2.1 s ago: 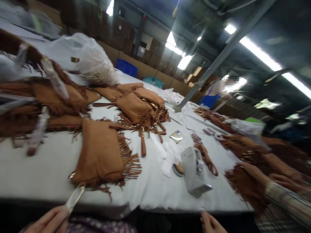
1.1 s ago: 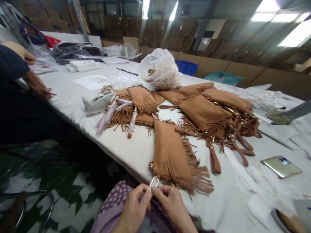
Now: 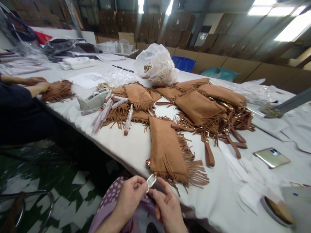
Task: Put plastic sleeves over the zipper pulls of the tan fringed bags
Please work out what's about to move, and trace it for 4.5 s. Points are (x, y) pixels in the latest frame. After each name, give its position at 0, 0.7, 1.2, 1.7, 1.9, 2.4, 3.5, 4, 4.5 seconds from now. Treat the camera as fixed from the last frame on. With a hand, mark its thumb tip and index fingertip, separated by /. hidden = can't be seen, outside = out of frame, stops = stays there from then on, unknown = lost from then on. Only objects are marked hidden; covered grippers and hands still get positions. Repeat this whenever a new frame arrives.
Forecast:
tan fringed suede bag: (167, 148) (170, 151) (169, 150) (170, 150) (172, 153) (172, 156) hidden hidden hidden
translucent plastic sleeve: (250, 197) (250, 197) (250, 197) (250, 197) (250, 197) (250, 197) (250, 197) (258, 205) (226, 206)
left hand: (149, 181)/(147, 186) (148, 188)/(151, 191) (153, 190)/(148, 185) (151, 175)/(155, 169) (156, 176)/(159, 177) (148, 186)/(149, 191) unknown
right hand: (155, 188)/(157, 179) (158, 180)/(153, 179) (164, 189)/(166, 173) (168, 183)/(163, 175) (173, 190)/(168, 181) (176, 195)/(172, 184) unknown

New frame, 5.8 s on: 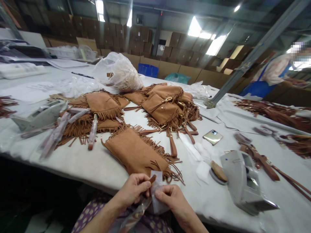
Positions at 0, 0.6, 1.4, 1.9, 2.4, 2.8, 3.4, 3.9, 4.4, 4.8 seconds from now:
tan fringed suede bag: (137, 153) (137, 154) (136, 152) (131, 154) (129, 152) (135, 152) stops
translucent plastic sleeve: (158, 191) (170, 171) (167, 172) (159, 178) (157, 175) (160, 173) (171, 175) (168, 171) (166, 180) (165, 193)
small wooden brush: (218, 172) (218, 172) (218, 172) (218, 172) (217, 172) (219, 168) (212, 168) stops
left hand: (153, 181)/(151, 187) (154, 182)/(155, 190) (153, 183)/(156, 188) (155, 187)/(154, 193) (157, 179)/(155, 184) (158, 175)/(156, 181) (155, 182)/(157, 189) (156, 184)/(158, 191) (156, 184)/(157, 188) (145, 190)/(152, 188)
right hand: (157, 190)/(156, 199) (168, 171)/(167, 173) (163, 173)/(161, 186) (156, 183)/(163, 199) (223, 175)/(222, 176) (210, 171)/(214, 177) (169, 171)/(171, 181) (168, 172)/(170, 186) (157, 181)/(157, 190) (153, 190)/(150, 189)

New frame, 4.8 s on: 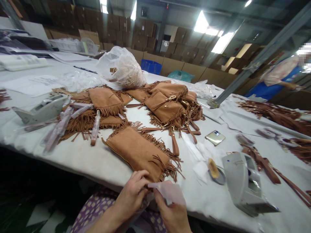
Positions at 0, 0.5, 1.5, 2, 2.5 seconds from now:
tan fringed suede bag: (138, 151) (138, 155) (138, 158) (139, 158) (136, 157)
translucent plastic sleeve: (168, 192) (130, 206) (136, 200) (139, 198) (135, 202)
left hand: (147, 187)/(154, 186) (140, 195)/(137, 210) (143, 187)/(138, 200) (144, 200)/(141, 210) (134, 191)/(135, 208)
right hand: (155, 188)/(152, 187) (144, 201)/(139, 191) (143, 205)/(139, 204) (141, 192)/(143, 208) (140, 192)/(142, 203)

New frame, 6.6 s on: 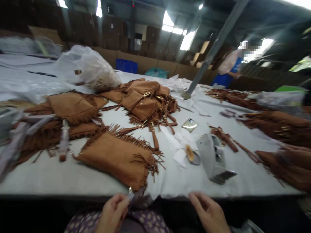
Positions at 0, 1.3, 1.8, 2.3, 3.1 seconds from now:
tan fringed suede bag: (116, 158) (108, 145) (108, 145) (119, 158) (115, 159)

